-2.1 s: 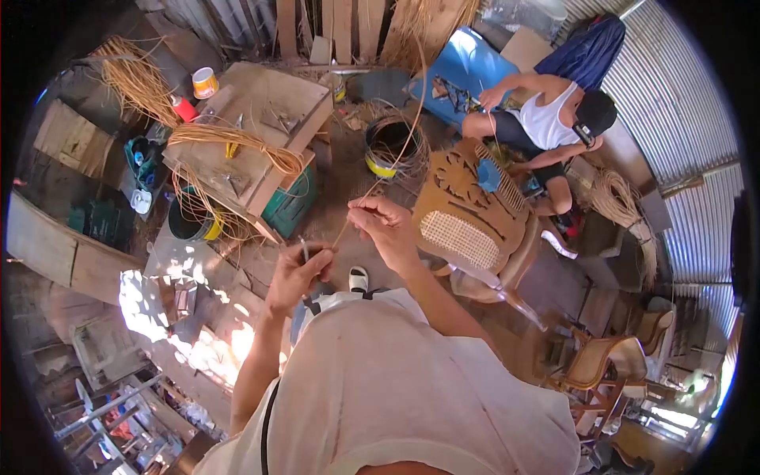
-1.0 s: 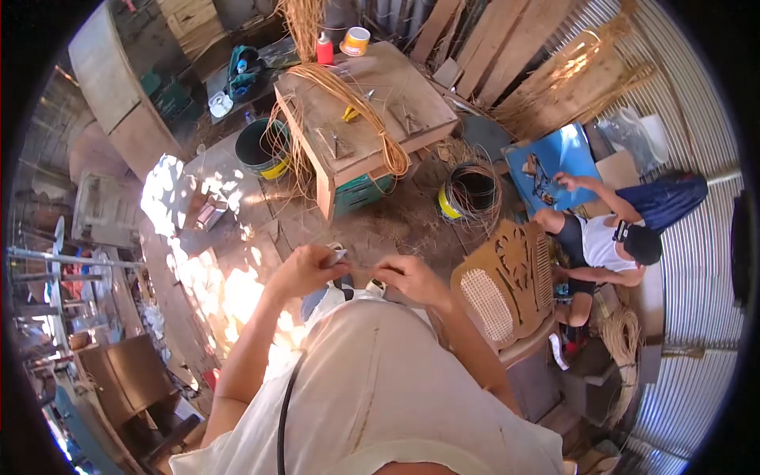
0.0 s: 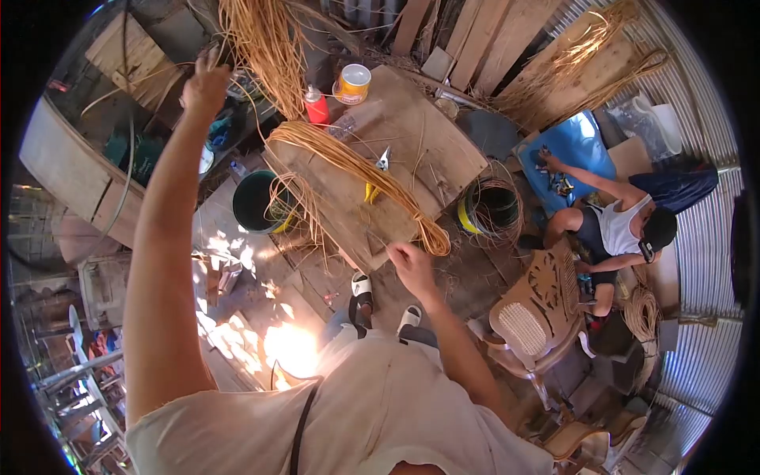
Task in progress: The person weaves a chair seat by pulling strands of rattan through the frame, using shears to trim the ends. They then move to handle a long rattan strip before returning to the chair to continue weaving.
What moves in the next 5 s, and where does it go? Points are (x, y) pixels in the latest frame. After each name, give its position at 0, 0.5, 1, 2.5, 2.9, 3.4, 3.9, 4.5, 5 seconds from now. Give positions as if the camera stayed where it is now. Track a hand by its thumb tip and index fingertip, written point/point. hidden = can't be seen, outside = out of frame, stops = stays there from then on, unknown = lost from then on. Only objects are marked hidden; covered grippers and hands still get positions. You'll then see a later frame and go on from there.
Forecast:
small metal knife: (350, 293) (322, 243) (352, 236) (363, 236) (367, 237) (367, 237) (367, 236) (368, 236) (479, 377)
long thin rattan strand: (311, 178) (350, 211) (358, 226) (405, 278) (393, 261) (391, 259) (403, 277) (430, 304) (489, 389)
left hand: (219, 80)/(223, 70) (333, 246)/(324, 253) (353, 241)/(347, 246) (362, 248)/(356, 244) (365, 251)/(360, 249) (367, 250)/(362, 249) (365, 252)/(361, 249) (367, 254)/(362, 250) (486, 382)/(482, 377)
right hand: (391, 250)/(392, 250) (373, 232)/(375, 233) (377, 243)/(381, 245) (467, 345)/(468, 342) (416, 288)/(419, 270) (409, 277)/(409, 277) (425, 285)/(408, 293) (503, 381)/(502, 381) (497, 401)/(494, 394)

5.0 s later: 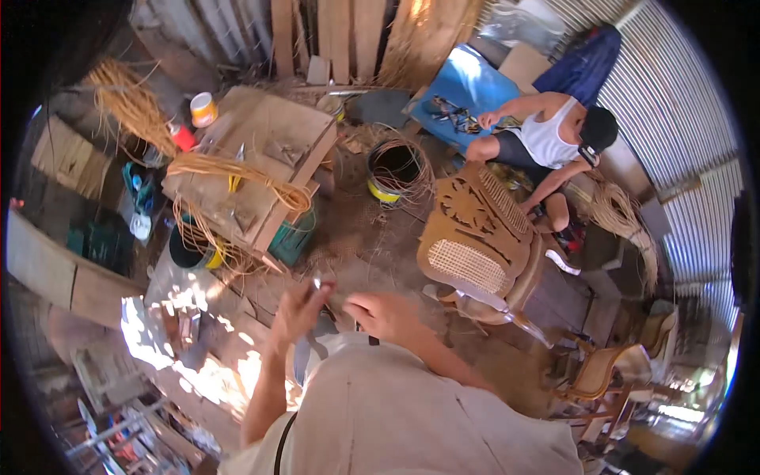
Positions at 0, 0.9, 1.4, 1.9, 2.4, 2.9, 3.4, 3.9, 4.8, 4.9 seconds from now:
small metal knife: (316, 286) (156, 356) (117, 373) (164, 335) (214, 298) (233, 203) hidden hidden hidden (85, 311)
long thin rattan strand: (336, 298) (167, 296) (120, 291) (186, 279) hidden hidden hidden hidden hidden hidden
long thin rattan strand: hidden hidden hidden hidden hidden (276, 194) (353, 214) (302, 239) (187, 304) (207, 295)
left hand: (324, 289)/(327, 288) (145, 361)/(158, 340) (123, 374)/(127, 374) (171, 340)/(170, 344) (212, 302)/(215, 302) (248, 199)/(250, 216) (262, 170)/(262, 187) (257, 174)/(249, 183) (121, 298)/(125, 293) (96, 294)/(96, 285)
right hand: (350, 310)/(349, 305) (79, 404)/(77, 400) (139, 178)/(145, 180) (177, 195)/(181, 191) (310, 198)/(310, 179) (287, 206)/(290, 203) (427, 244)/(423, 245) (564, 395)/(565, 400) (407, 282)/(408, 286) (402, 280)/(403, 283)

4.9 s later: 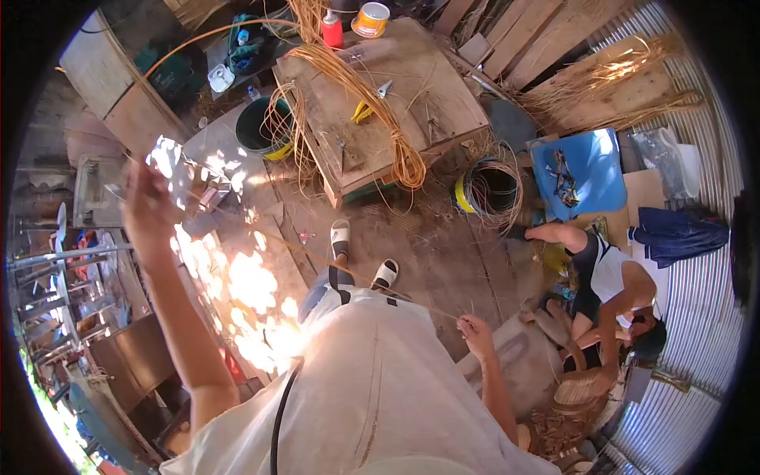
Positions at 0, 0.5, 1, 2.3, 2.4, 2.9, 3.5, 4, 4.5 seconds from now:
small metal knife: (116, 191) (241, 165) (318, 159) (265, 106) (261, 102) (266, 32) (287, 98) (312, 170) (308, 152)
long thin rattan strand: (291, 246) (321, 108) (317, 113) (310, 136) (306, 133) (317, 103) (324, 113) (354, 96) (336, 112)
left hand: (143, 175)/(147, 160) (232, 11)/(235, 19) (324, 158)/(319, 160) (306, 123)/(310, 144) (282, 98)/(288, 106) (282, 38)/(283, 38) (310, 130)/(308, 138) (315, 180)/(306, 188) (308, 152)/(308, 161)
right hand: (460, 321)/(457, 323) (338, 135)/(340, 138) (334, 134)/(340, 136) (330, 145)/(330, 148) (336, 157)/(336, 160) (358, 166)/(358, 168) (347, 141)/(349, 142) (364, 123)/(370, 126) (340, 131)/(342, 129)

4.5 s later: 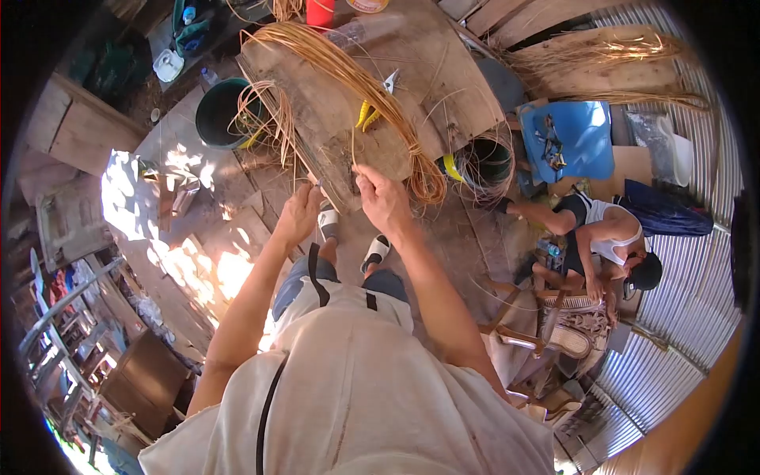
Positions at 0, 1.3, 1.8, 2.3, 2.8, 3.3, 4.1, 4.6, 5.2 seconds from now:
small metal knife: (315, 188) (324, 190) (333, 178) (346, 166) (351, 168) stops
long thin rattan strand: (353, 142) (320, 132) (337, 145) (337, 148) (347, 157) (347, 154) (376, 202) (381, 211) (381, 208)
left hand: (316, 190)/(316, 196) (322, 194)/(320, 195) (333, 186)/(325, 192) (344, 174)/(335, 174) (346, 185)/(339, 181) stops
right hand: (364, 172)/(362, 164) (353, 174)/(347, 172) (372, 197)/(375, 200) (363, 193)/(369, 193) (372, 200)/(374, 199) (381, 205)/(380, 209) (403, 248)/(396, 246) (408, 249)/(400, 244) (419, 271)/(410, 262)

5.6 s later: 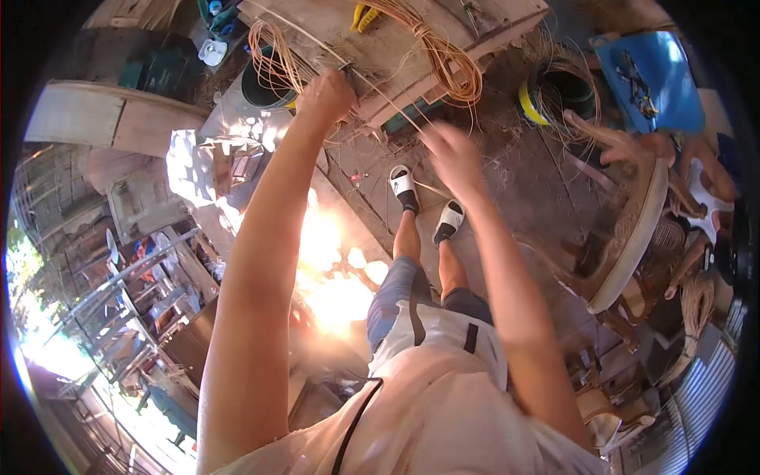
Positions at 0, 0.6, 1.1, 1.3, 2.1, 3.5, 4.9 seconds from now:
small metal knife: (344, 68) (343, 67) (342, 73) (351, 116) (412, 397) hidden (269, 105)
long thin rattan strand: (381, 95) (367, 82) (551, 336) (622, 299) hidden (232, 15) (297, 35)
left hand: (341, 87)/(336, 85) (340, 86)/(335, 83) (346, 95)/(343, 93) (396, 186)/(390, 180) (417, 415)/(416, 391) (170, 33)/(172, 38) (270, 117)/(270, 120)
right hand: (424, 141)/(425, 143) (379, 97)/(387, 103) (551, 383)/(550, 380) (561, 349)/(559, 340) (495, 432)/(503, 409) (277, 38)/(282, 45) (340, 64)/(346, 68)

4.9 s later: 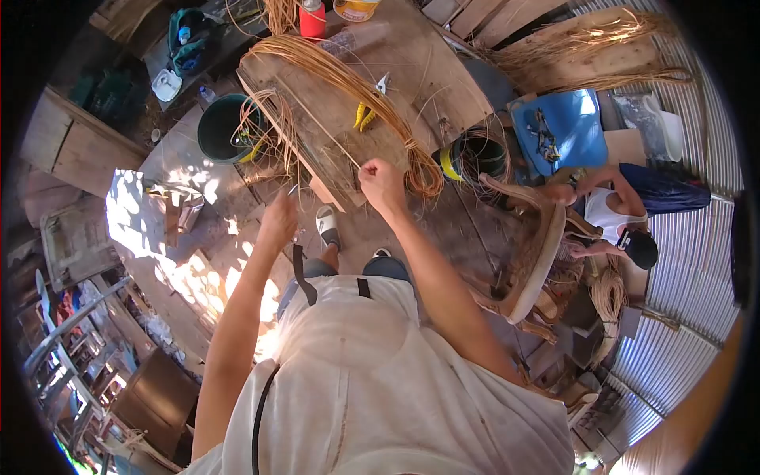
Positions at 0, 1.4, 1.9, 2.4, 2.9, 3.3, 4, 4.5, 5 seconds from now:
small metal knife: (292, 190) (352, 168) (353, 168) (351, 166) (345, 162) (342, 161) (349, 164) stops
long thin rattan strand: (327, 133) (390, 212) (366, 181) (379, 199) (321, 141) (320, 103) (360, 175) (398, 202) (358, 166)
left hand: (296, 202)/(290, 203) (347, 180)/(342, 177) (348, 185)/(343, 181) (346, 181)/(340, 178) (339, 182)/(332, 166) (335, 180)/(331, 174) (346, 178)/(338, 176) stops
right hand: (361, 171)/(362, 173) (425, 269)/(433, 247) (379, 201)/(382, 199) (408, 237)/(406, 237) (253, 106)/(258, 107) (245, 37)/(250, 45) (383, 206)/(385, 203) (428, 256)/(420, 253) (381, 205)/(384, 203)

